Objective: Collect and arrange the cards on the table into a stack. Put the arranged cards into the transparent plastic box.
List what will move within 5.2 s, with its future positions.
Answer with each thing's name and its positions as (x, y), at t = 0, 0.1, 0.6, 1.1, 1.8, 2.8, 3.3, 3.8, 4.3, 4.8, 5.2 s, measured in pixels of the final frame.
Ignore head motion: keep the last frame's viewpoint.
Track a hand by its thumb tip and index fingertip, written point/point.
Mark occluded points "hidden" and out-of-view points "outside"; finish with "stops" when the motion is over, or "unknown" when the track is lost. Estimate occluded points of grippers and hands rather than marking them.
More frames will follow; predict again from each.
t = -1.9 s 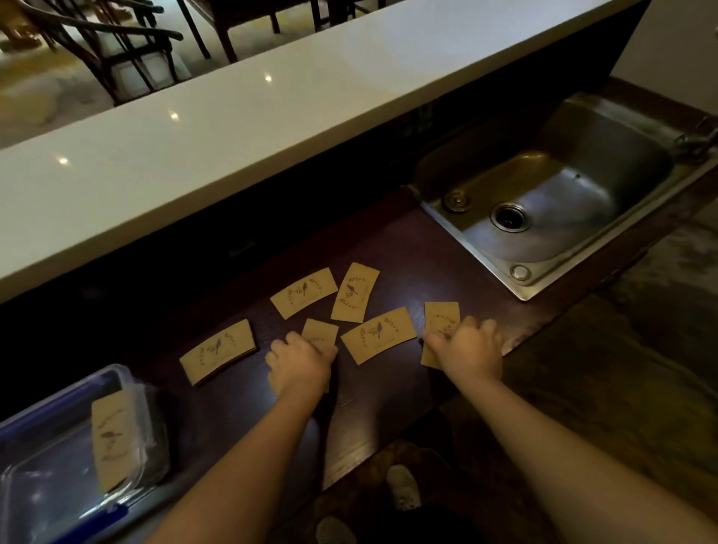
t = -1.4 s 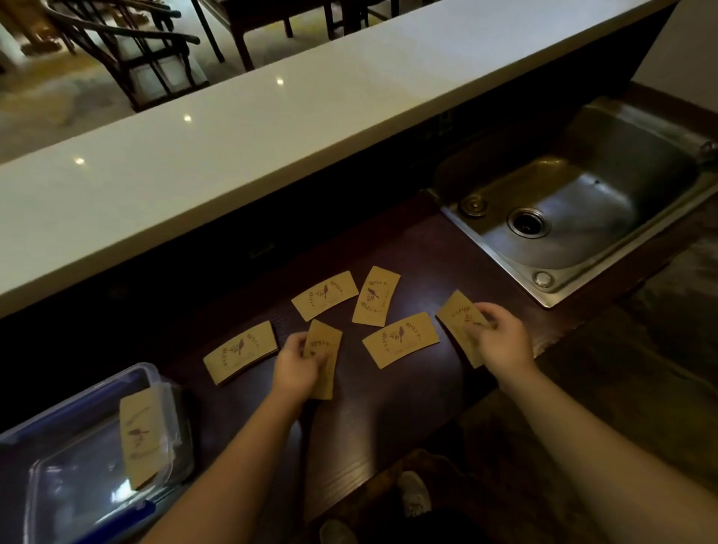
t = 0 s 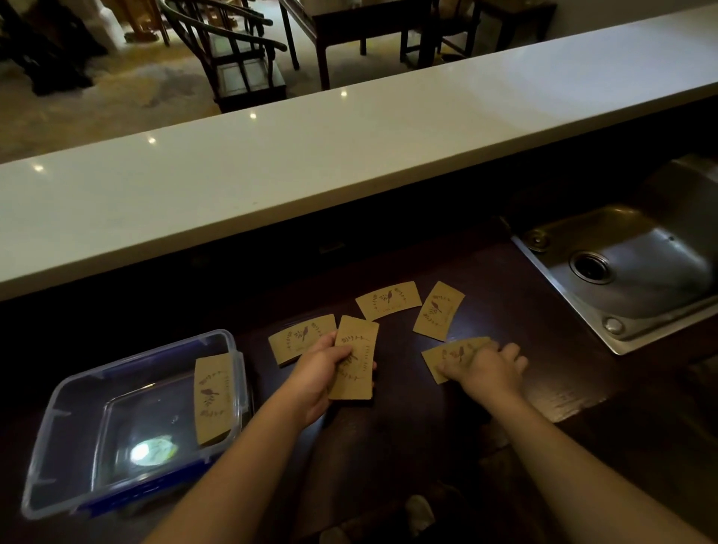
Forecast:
brown printed card: (353, 359) (355, 359) (361, 364) (366, 373) (351, 367) (339, 373) (317, 380) (328, 378) (336, 394) (314, 330) (312, 330)
brown printed card: (457, 358) (455, 359) (394, 366) hidden hidden hidden hidden hidden hidden hidden hidden
brown printed card: (388, 299) (388, 299) (388, 299) (388, 299) (388, 299) (387, 300) (387, 300) (355, 363) hidden hidden hidden
left hand: (350, 346)/(357, 332) (350, 347)/(358, 333) (358, 353)/(371, 337) (360, 364)/(375, 347) (344, 361)/(354, 334) (333, 364)/(340, 340) (308, 370)/(309, 349) (320, 345)/(340, 350) (343, 395)/(344, 355) (303, 353)/(294, 309) (303, 353)/(295, 315)
right hand: (438, 364)/(490, 350) (443, 368)/(492, 346) (395, 338)/(393, 315) (387, 315)/(394, 313) (449, 303)/(452, 296) (396, 290)/(416, 299) (398, 293)/(415, 290) (358, 329)/(353, 319) (341, 368)/(327, 360) (329, 325)/(329, 316) (321, 322)/(329, 314)

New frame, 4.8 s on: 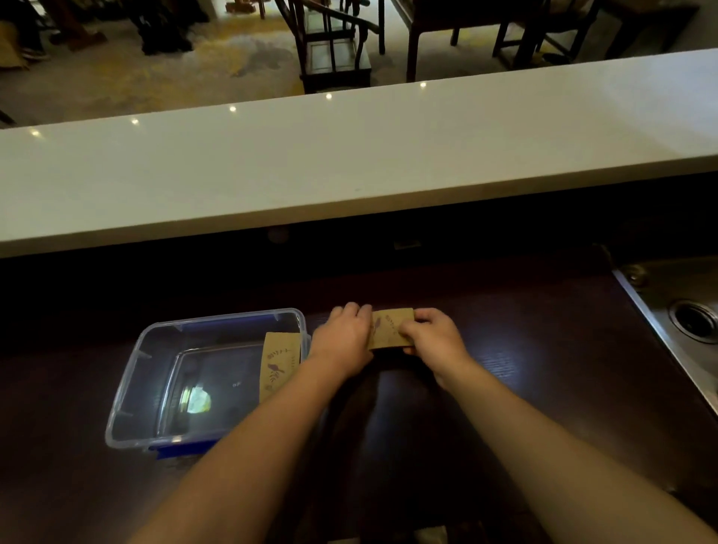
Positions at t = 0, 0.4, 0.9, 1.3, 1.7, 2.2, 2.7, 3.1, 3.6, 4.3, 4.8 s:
brown printed card: (384, 329) (379, 327) (381, 335) (381, 342) (383, 348) (406, 365) (397, 367) (397, 366) (392, 374) (200, 361) (242, 375)
left hand: (370, 350)/(367, 302) (367, 349)/(363, 308) (363, 350)/(361, 317) (368, 355)/(362, 323) (369, 372)/(373, 315) (390, 374)/(395, 338) (392, 384)/(390, 347) (391, 380)/(391, 348) (383, 387)/(378, 368) (196, 362)/(201, 363) (243, 372)/(245, 368)
right hand: (401, 328)/(401, 318) (391, 321)/(397, 314) (384, 341)/(395, 330) (384, 350)/(393, 334) (390, 358)/(399, 338) (427, 376)/(415, 337) (423, 382)/(426, 339) (422, 378)/(419, 339) (405, 357)/(394, 294) (327, 345)/(326, 336) (294, 367)/(289, 345)

